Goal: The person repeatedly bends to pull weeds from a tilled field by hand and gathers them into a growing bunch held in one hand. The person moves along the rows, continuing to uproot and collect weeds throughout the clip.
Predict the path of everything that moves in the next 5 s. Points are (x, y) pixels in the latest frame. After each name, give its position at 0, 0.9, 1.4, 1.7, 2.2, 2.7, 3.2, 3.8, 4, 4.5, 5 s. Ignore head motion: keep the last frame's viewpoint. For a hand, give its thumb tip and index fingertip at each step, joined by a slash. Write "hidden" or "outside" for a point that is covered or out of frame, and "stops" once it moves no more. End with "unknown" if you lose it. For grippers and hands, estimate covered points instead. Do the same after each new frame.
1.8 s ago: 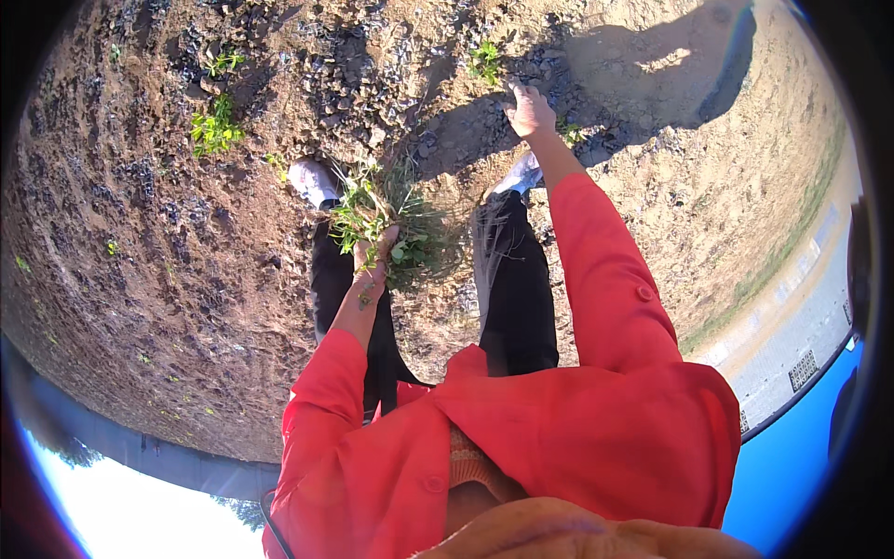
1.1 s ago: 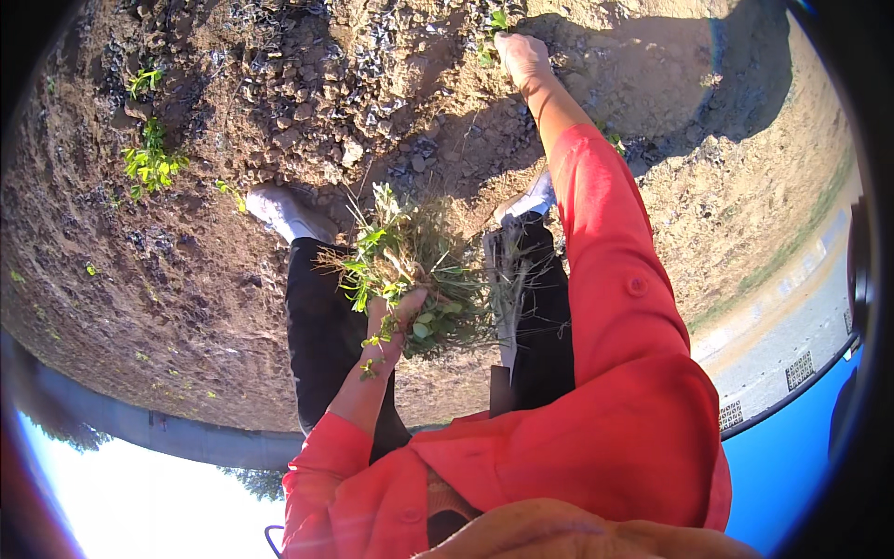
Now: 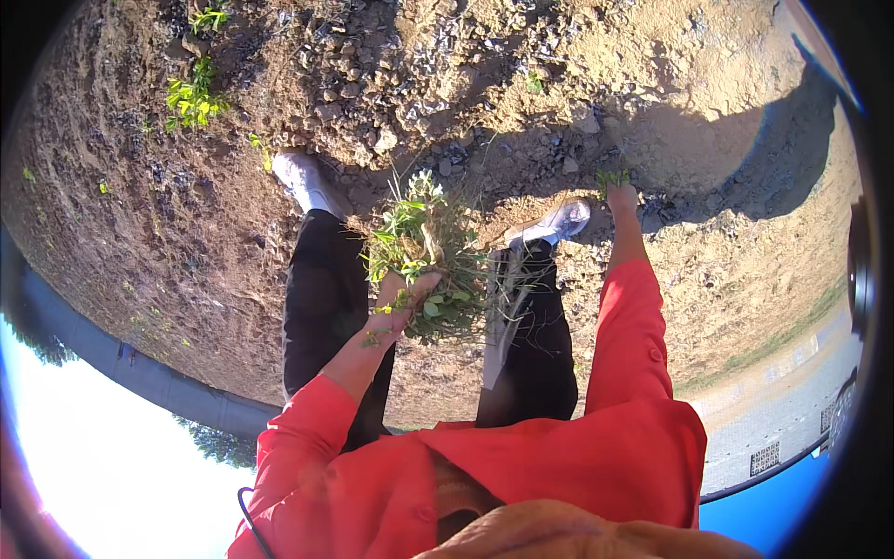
bunch of weeds: (422, 259) (452, 236) (423, 230) (333, 253) (338, 258) (440, 208) (313, 210) (90, 435) (72, 460) (140, 387) (272, 455)
leafy weed sprig: (210, 18) (207, 9) (179, 48) (215, 55) (218, 69) (196, 49) hidden hidden hidden hidden hidden
large broadleaf weed: (194, 99) (194, 99) (194, 99) (194, 99) (211, 109) (192, 105) (266, 349) (148, 550) hidden hidden hidden
left hand: (434, 281)/(426, 267) (453, 285)/(446, 286) (427, 279)/(435, 270) (320, 345)/(352, 340) (329, 334)/(362, 325) (443, 261)/(438, 248) (323, 248)/(329, 226) (113, 482)/(113, 464) (98, 502)/(86, 481) (148, 401)/(159, 384) (263, 457)/(280, 448)
right hand: (607, 177)/(614, 186) (236, 9)/outside (210, 37)/(224, 32) (228, 54)/(259, 55) (234, 84)/(259, 70) (227, 64)/(259, 49) (327, 250)/(346, 226) (139, 516)/(114, 490) (117, 520)/(89, 494) unknown

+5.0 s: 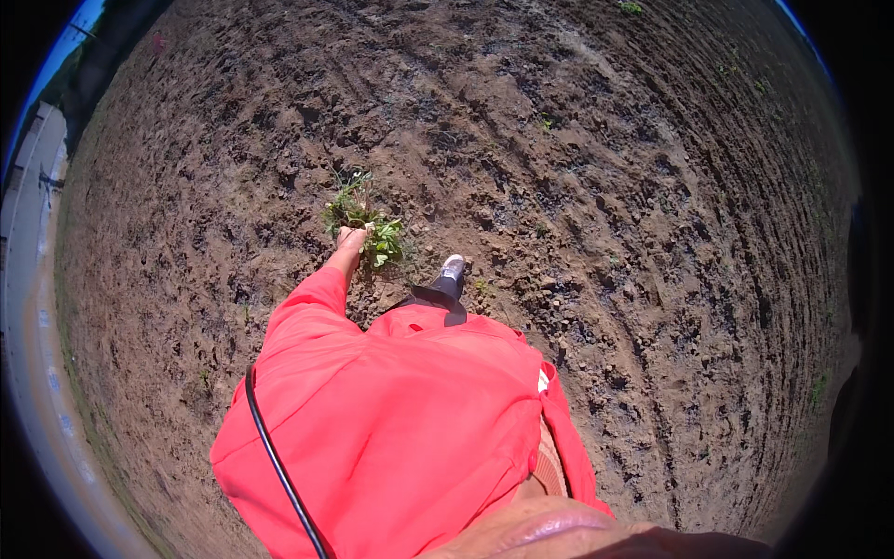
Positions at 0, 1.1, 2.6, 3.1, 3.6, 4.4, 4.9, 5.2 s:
bunch of weeds: (363, 224) (390, 132) outside outside outside outside outside outside
left hand: (376, 228)/(363, 231) (395, 127)/(388, 137) outside/(393, 4) outside outside outside outside outside
right hand: (555, 396)/(554, 394) (626, 240)/(623, 242) (552, 3)/(553, 7) outside outside outside (465, 5)/(464, 9) (468, 12)/(469, 17)

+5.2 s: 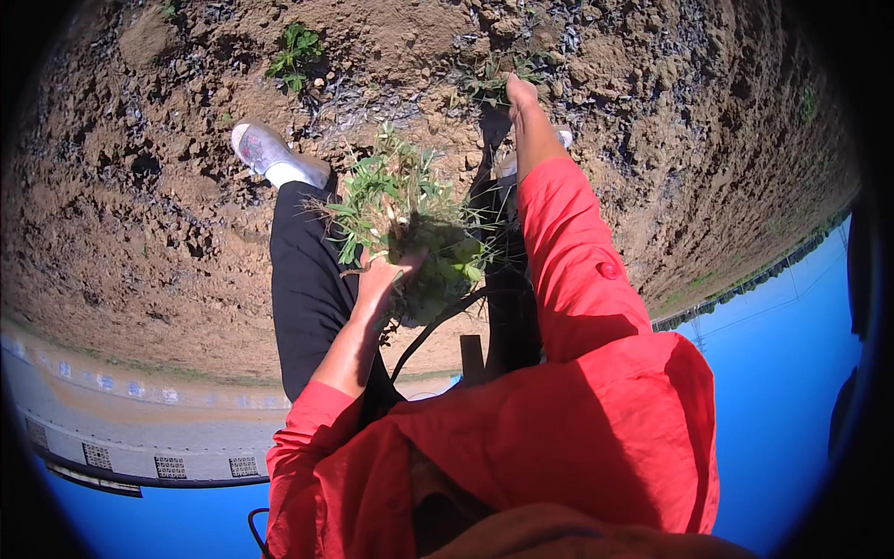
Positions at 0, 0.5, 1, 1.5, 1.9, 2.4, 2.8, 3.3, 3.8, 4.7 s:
bunch of weeds: (405, 224) (413, 214) (397, 211) (416, 217) (408, 221) (393, 205) (329, 142) (136, 57) hidden hidden
grass tuft: (496, 81) (508, 92) (503, 71) outside (280, 39) outside (137, 20) hidden hidden hidden
dark green leafy weed: (295, 57) (295, 57) (295, 57) (295, 57) (304, 38) outside (158, 5) hidden hidden hidden
left hand: (412, 258)/(413, 249) (428, 243)/(419, 236) (410, 238)/(403, 249) (429, 240)/(415, 241) (429, 241)/(420, 234) (405, 242)/(406, 228) (344, 187)/(354, 176) (130, 74)/(162, 48) unknown
right hand: (516, 75)/(512, 85) (523, 77)/(516, 85) (518, 72)/(512, 88) (420, 3)/(437, 17) (319, 47)/(349, 37) outside outside (143, 38)/(145, 24) unknown

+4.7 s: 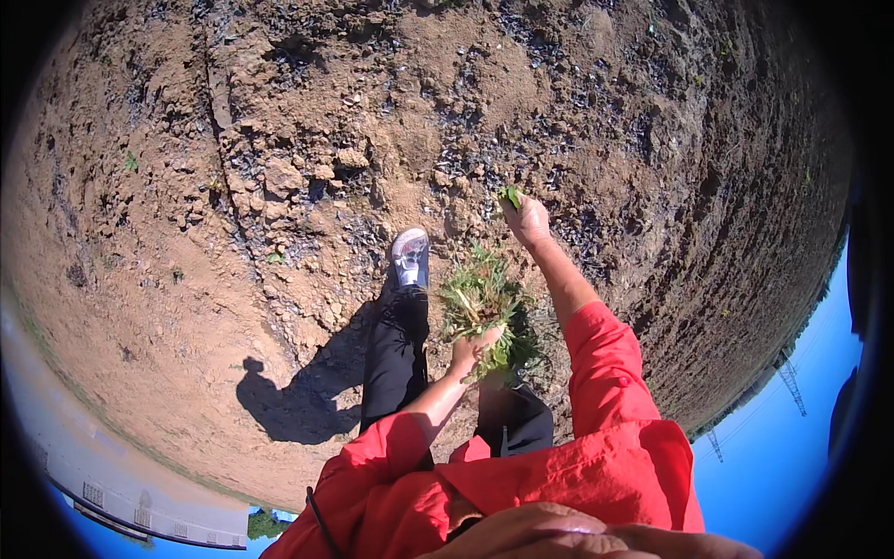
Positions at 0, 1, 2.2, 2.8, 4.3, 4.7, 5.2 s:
bunch of weeds: (486, 310) (584, 175) (548, 91) (544, 77) hidden hidden hidden
left hand: (494, 332)/(495, 327) (581, 168)/(576, 180) (609, 107)/(602, 126) (584, 86)/(583, 108) unknown
right hand: (503, 207)/(507, 208) (523, 6)/(525, 11) outside outside unknown

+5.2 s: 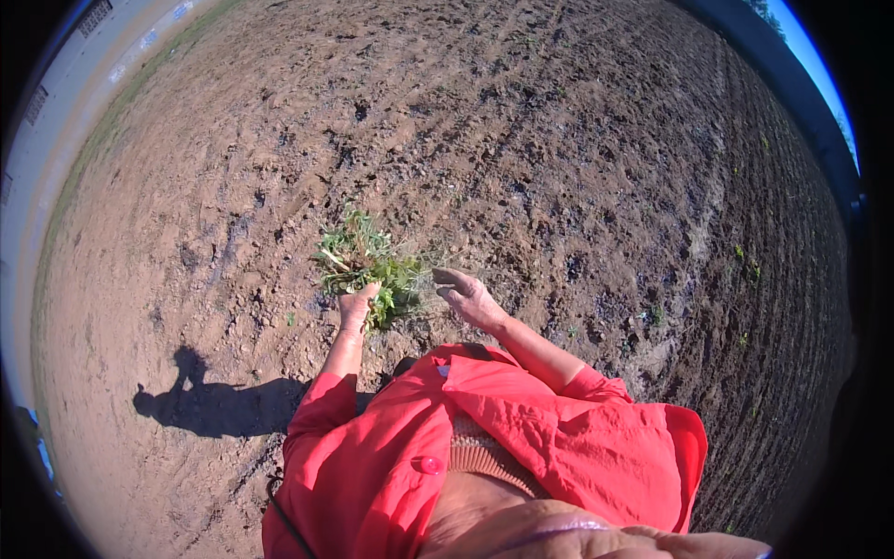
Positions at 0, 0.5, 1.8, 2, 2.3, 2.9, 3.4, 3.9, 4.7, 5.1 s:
bunch of weeds: (369, 270) (296, 421) (253, 358) (275, 402) (192, 349) (156, 326) (157, 336) (120, 322) (116, 330) (97, 344)
small weeding blade: (443, 275) (464, 276) hidden hidden hidden (227, 175) (156, 215) (130, 231) (101, 251) hidden
left hand: (374, 286)/(369, 281) (288, 405)/(283, 417) (251, 350)/(254, 374) (263, 380)/(277, 405) (189, 346)/(192, 365) (153, 321)/(156, 332) (150, 337)/(158, 343) (116, 321)/(121, 330) (112, 332)/(117, 336) (93, 342)/(99, 349)
right hand: (443, 294)/(435, 273) (460, 274)/(456, 277) (401, 199)/(404, 199) (336, 189)/(340, 189) (247, 197)/(252, 198) (225, 178)/(230, 178) (154, 217)/(159, 219) (153, 213)/(157, 213) (100, 252)/(103, 252) (105, 252)/(108, 252)

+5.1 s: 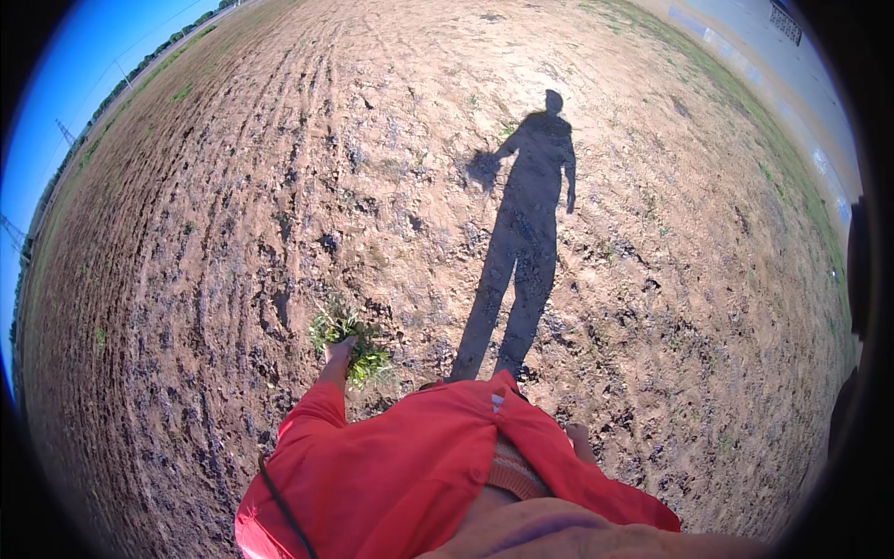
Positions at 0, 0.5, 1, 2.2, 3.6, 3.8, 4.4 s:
bunch of weeds: (349, 344) (394, 287) (393, 281) (448, 145) (494, 64) (497, 80) (488, 116)
bright green weed: (472, 102) (472, 102) (472, 102) (472, 102) (472, 102) (472, 102) (504, 146)
left hand: (353, 338)/(340, 345) (417, 280)/(402, 288) (397, 268)/(392, 279) (454, 135)/(433, 153) (496, 62)/(491, 66) (500, 79)/(497, 83) (492, 113)/(489, 118)
right hand: (560, 419)/(558, 420) (605, 352)/(603, 356) (598, 261)/(595, 265) (614, 170)/(615, 176) (550, 100)/(551, 105) (537, 112)/(538, 117) (509, 144)/(511, 147)

